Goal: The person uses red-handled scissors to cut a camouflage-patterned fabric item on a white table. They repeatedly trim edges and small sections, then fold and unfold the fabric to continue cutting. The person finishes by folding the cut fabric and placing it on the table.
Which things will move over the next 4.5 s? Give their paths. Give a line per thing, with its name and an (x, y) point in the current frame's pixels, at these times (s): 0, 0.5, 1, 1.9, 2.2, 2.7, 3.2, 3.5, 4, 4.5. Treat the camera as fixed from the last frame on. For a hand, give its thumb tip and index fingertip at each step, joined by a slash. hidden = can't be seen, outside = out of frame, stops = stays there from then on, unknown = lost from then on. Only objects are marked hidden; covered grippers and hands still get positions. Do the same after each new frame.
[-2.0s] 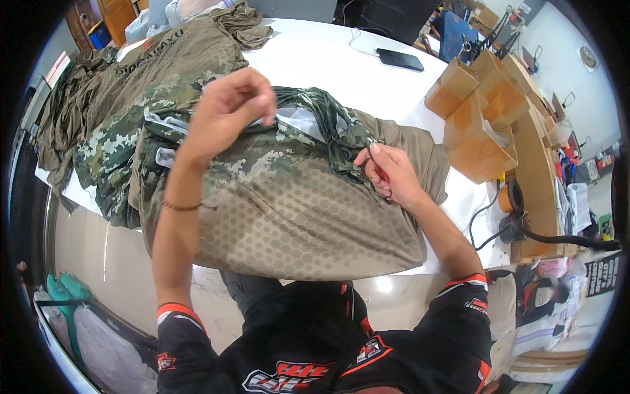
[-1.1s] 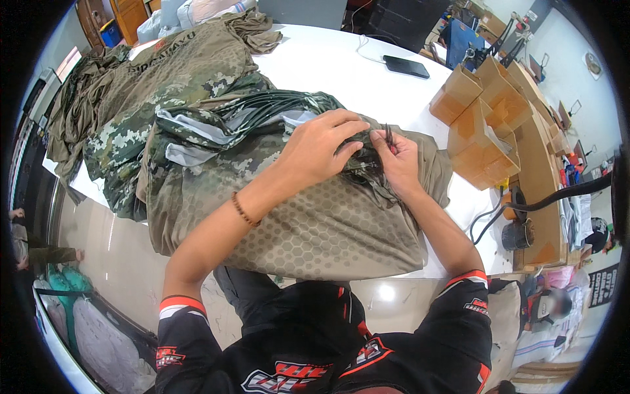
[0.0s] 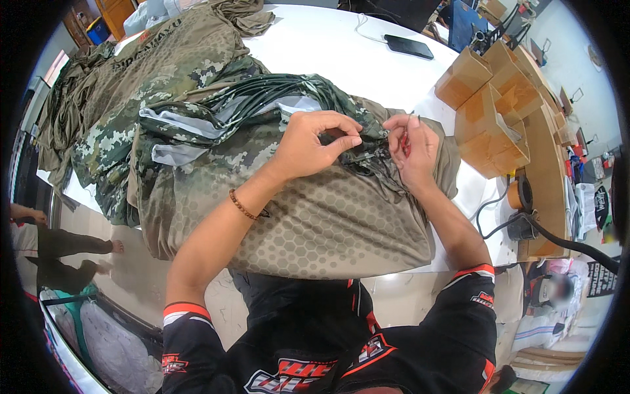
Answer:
red-handled scissors: (406, 141) (389, 153) (375, 149) (381, 146) (374, 143) (404, 137) (413, 121) (412, 117) (414, 122) (418, 121)
stack of tan camouflage shirts: (300, 192) (299, 191) (302, 192) (298, 188) (291, 187) (267, 187) (268, 192) (285, 191) (298, 192) (303, 191)
left hand: (356, 141)/(357, 135) (352, 140)/(354, 136) (354, 148)/(355, 143) (329, 115)/(331, 111) (330, 117)/(333, 109) (108, 241)/(107, 235) (162, 290)/(157, 279) (195, 206)/(197, 188) (367, 126)/(370, 112) (368, 145)/(373, 132)
right hand: (406, 117)/(386, 130) (380, 125)/(380, 162) (370, 133)/(375, 168) (363, 144)/(363, 118) (363, 140)/(368, 131) (388, 124)/(391, 130) (391, 115)/(397, 103) (392, 115)/(394, 112) stops

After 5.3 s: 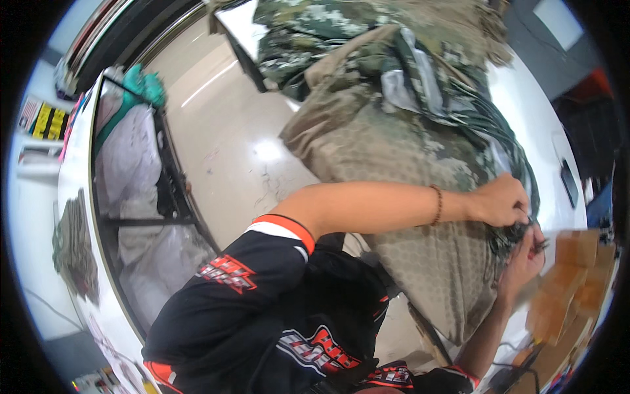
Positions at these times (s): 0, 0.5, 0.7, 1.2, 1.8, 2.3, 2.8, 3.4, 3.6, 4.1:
red-handled scissors: (538, 247) (532, 242) (536, 235) (523, 245) (517, 238) (536, 234) (532, 236) (531, 237) (538, 240) (510, 243)
stack of tan camouflage shirts: (404, 167) (420, 187) (429, 194) (441, 203) (439, 205) (440, 204) (444, 205) (441, 208) (447, 205) (446, 207)
left hand: (522, 220)/(519, 217) (526, 217)/(519, 221) (524, 204)/(519, 209) (524, 205)/(521, 211) (524, 211)/(518, 216) (524, 205)/(520, 208) (512, 223)/(510, 216) (513, 213)/(513, 209) stops
right hand: (528, 231)/(530, 223) (528, 232)/(527, 226) (530, 221)/(530, 216) (541, 230)/(518, 234) (531, 224)/(511, 236) (535, 225)/(526, 227) (523, 221)/(520, 222) (523, 222)/(520, 222) (532, 227)/(524, 228) (526, 230)/(505, 237)

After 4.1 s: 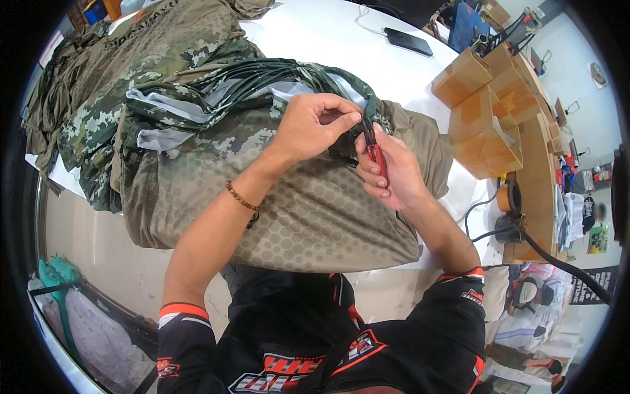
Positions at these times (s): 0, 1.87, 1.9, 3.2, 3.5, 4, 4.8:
red-handled scissors: (374, 150) (414, 125) (412, 125) (403, 125) (401, 127) (391, 144) (369, 135)
left hand: (357, 118)/(358, 117) (96, 251)/(94, 243) (103, 271)/(100, 264) (372, 129)/(365, 110) (365, 127)/(363, 120) (361, 130)/(360, 123) (361, 136)/(358, 128)
right hand: (380, 124)/(363, 150) (394, 118)/(393, 118) (393, 117)/(392, 117) (386, 117)/(386, 116) (380, 119)/(380, 117) (402, 123)/(370, 145) (376, 122)/(367, 151)

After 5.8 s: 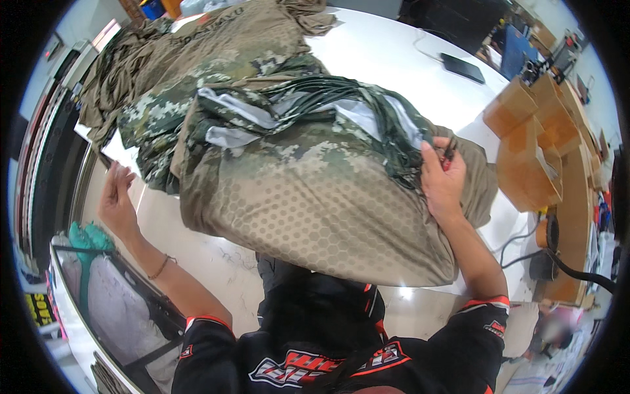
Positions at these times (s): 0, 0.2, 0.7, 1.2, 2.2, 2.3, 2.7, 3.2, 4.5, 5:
red-handled scissors: (448, 156) (453, 152) (457, 156) (428, 176) (475, 212) (478, 215) (485, 237) (485, 237) (485, 237) hidden
stack of tan camouflage shirts: (330, 187) (325, 187) (325, 189) (319, 186) (334, 185) (334, 185) (333, 185) (334, 193) (277, 65) (299, 146)
left hand: (125, 179)/(119, 171) (130, 211)/(121, 203) (213, 127)/(208, 94) (226, 138)/(212, 101) (174, 174)/(170, 162) (170, 213)/(164, 203) (218, 216)/(182, 208) (188, 217)/(185, 204) unknown
right hand: (422, 146)/(426, 147) (429, 143)/(433, 149) (435, 155)/(439, 144) (408, 188)/(408, 166) (485, 184)/(484, 186) (487, 215)/(488, 215) (452, 264)/(465, 248) (409, 278)/(403, 274) unknown

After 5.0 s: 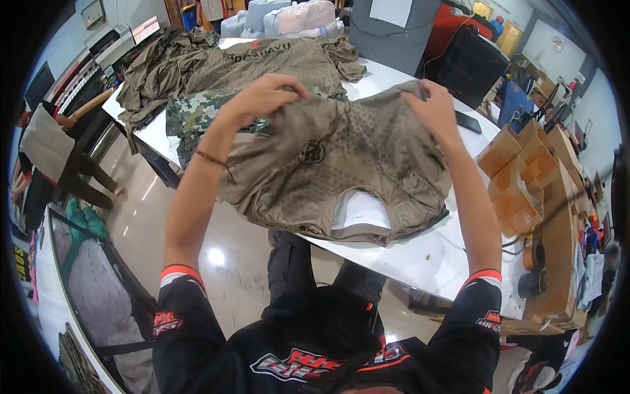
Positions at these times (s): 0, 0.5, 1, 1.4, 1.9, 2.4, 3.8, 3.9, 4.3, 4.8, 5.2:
stack of tan camouflage shirts: (335, 163) (335, 185) (334, 185) (202, 258) hidden hidden hidden hidden hidden hidden hidden
stack of tan camouflage shirts with lettering: (266, 79) (266, 79) (266, 79) (266, 79) (266, 79) (266, 79) (262, 115) (262, 113) (268, 113) (268, 115) (271, 123)
left hand: (297, 100)/(303, 100) (355, 168)/(341, 163) (348, 209)/(333, 191) (116, 294)/(85, 256) unknown
right hand: (407, 95)/(413, 88) (351, 122)/(353, 120) (350, 90)/(349, 96) (152, 71)/(164, 75) unknown

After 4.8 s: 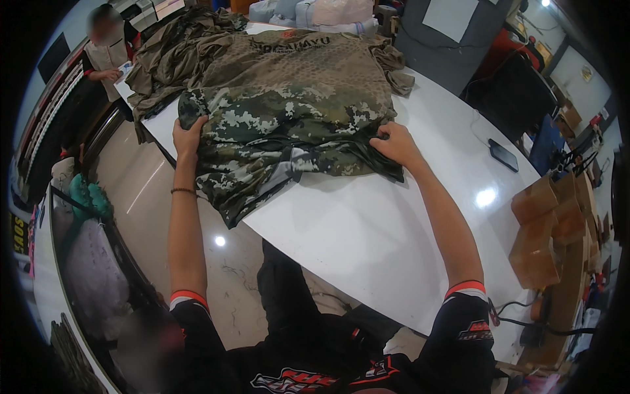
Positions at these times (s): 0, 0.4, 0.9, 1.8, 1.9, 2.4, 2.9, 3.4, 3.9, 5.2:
stack of tan camouflage shirts with lettering: (293, 113) (294, 110) (289, 110) (279, 116) (277, 113) (275, 122) (275, 108) (279, 110) (283, 114) (289, 111)
left hand: (205, 117)/(193, 116) (202, 120)/(193, 121) (178, 112)/(180, 113) (186, 127)/(187, 132) (178, 126)/(178, 132) (176, 135)/(174, 120) (158, 98)/(167, 94) (182, 101)/(179, 84) (202, 123)/(203, 100) (178, 127)/(181, 115)
right hand: (373, 141)/(380, 135) (381, 151)/(388, 143) (383, 103)/(383, 110) (400, 129)/(399, 128) (403, 125)/(402, 120) (392, 133)/(395, 122) (434, 63)/(425, 61) (408, 63)/(399, 60) (342, 125)/(346, 93) (399, 112)/(398, 106)

